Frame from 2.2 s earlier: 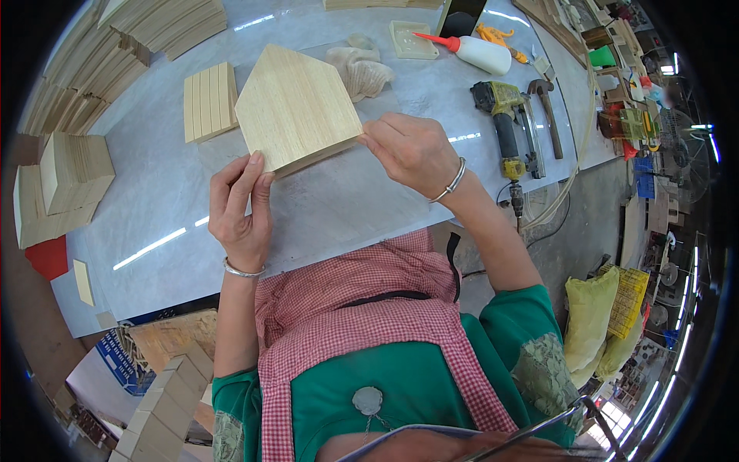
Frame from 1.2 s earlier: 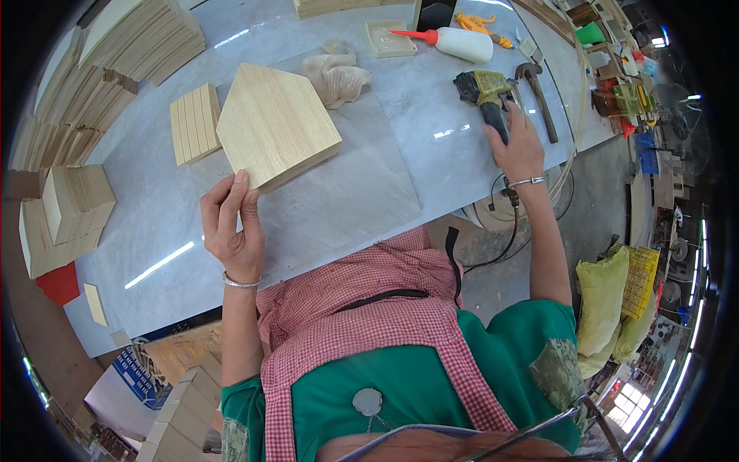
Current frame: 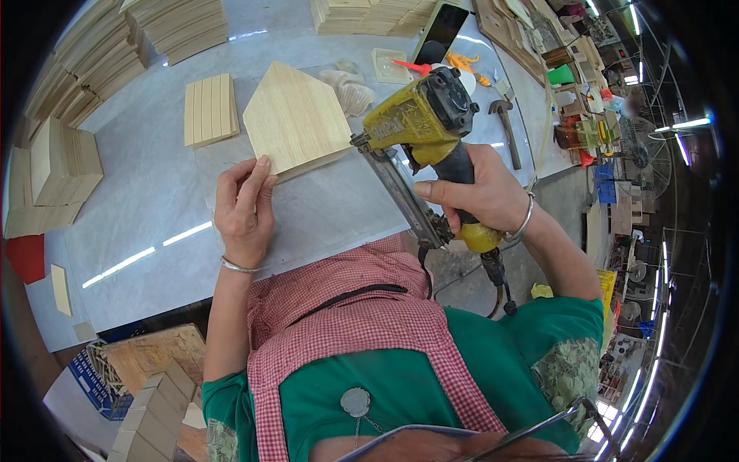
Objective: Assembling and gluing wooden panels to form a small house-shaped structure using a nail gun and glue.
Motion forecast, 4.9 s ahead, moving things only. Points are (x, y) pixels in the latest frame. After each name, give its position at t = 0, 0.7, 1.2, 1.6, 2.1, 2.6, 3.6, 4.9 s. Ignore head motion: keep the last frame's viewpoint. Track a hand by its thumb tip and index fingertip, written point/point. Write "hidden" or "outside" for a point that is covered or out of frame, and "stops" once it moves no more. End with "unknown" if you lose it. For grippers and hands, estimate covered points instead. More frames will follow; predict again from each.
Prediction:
yellow and black nail gun: (433, 148) (424, 146) (381, 154) (355, 164) (311, 175) (319, 164) (430, 134) (408, 173)
left hand: (271, 174)/(266, 157) (271, 175)/(266, 157) (275, 176)/(269, 157) (269, 181)/(270, 155) (253, 196)/(269, 156) (244, 196)/(261, 163) (297, 170)/(280, 169) (280, 173)/(276, 162)
right hand: (420, 190)/(428, 188) (413, 196)/(418, 183) (386, 208)/(399, 196) (372, 218)/(387, 201) (341, 223)/(353, 204) (335, 227)/(347, 187) (408, 165)/(417, 162) (401, 216)/(412, 196)

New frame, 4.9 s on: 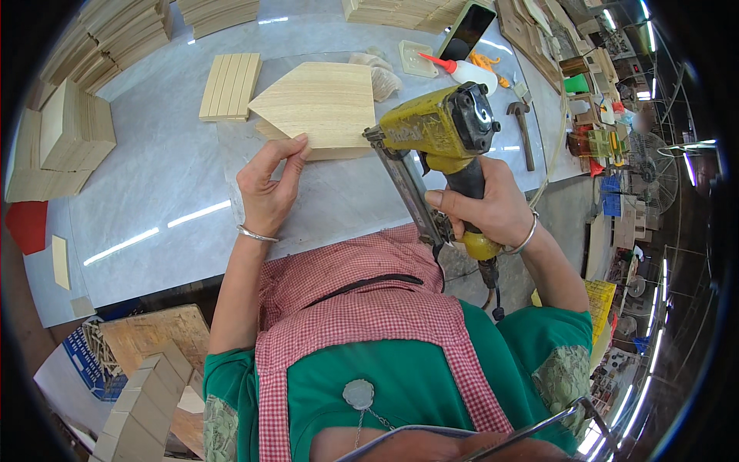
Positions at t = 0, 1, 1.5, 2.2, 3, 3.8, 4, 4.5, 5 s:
house-shaped wooden box: (318, 107) (318, 107) (318, 107) (318, 107) (318, 107) (318, 107) (318, 107) (318, 107) (301, 113)
yellow and black nail gun: (448, 155) (441, 157) (399, 148) (396, 153) (447, 139) (502, 157) (502, 147) (491, 132) (492, 136)
left hand: (305, 151)/(303, 140) (305, 151)/(304, 142) (294, 154)/(307, 137) (283, 161)/(307, 137) (329, 168)/(309, 137) (296, 142)/(302, 123) (370, 80)/(344, 66) (348, 79)/(345, 76) (268, 124)/(236, 109)
right hand: (430, 200)/(439, 183) (425, 205)/(425, 190) (391, 206)/(402, 189) (381, 206)/(392, 194) (425, 189)/(435, 177) (486, 181)/(486, 173) (492, 171)/(503, 151) (484, 154)/(500, 128) (440, 118)/(446, 100)

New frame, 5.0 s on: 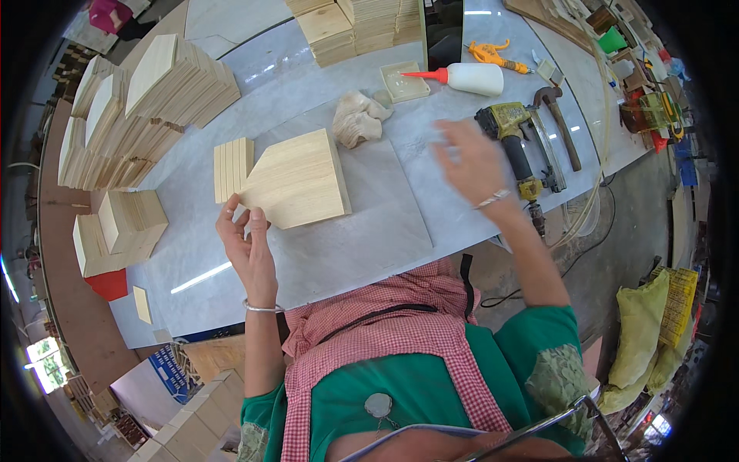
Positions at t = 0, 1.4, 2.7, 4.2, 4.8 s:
house-shaped wooden box: (297, 180) (318, 202) (310, 181) stops
yellow and black nail gun: (516, 141) (516, 141) (516, 141) (532, 139) (402, 219)
left hand: (258, 208)/(238, 196) (300, 201)/(294, 177) (318, 221)/(323, 206) (312, 249)/(318, 204) (313, 253)/(315, 200)
right hand: (441, 144)/(443, 121) (346, 234)/(348, 218) (347, 213)/(346, 202) (530, 168)/(545, 143) (405, 263)/(431, 254)

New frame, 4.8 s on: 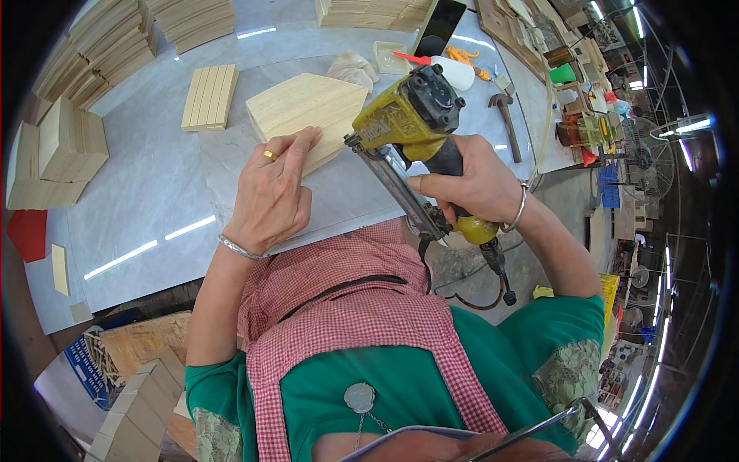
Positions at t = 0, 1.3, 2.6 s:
yellow and black nail gun: (420, 143) (367, 163) (473, 120)
left hand: (290, 189)/(313, 127) (284, 190)/(303, 126) (288, 165)/(283, 90)
right hand: (418, 184)/(432, 185) (379, 212)/(388, 199) (468, 142)/(486, 125)

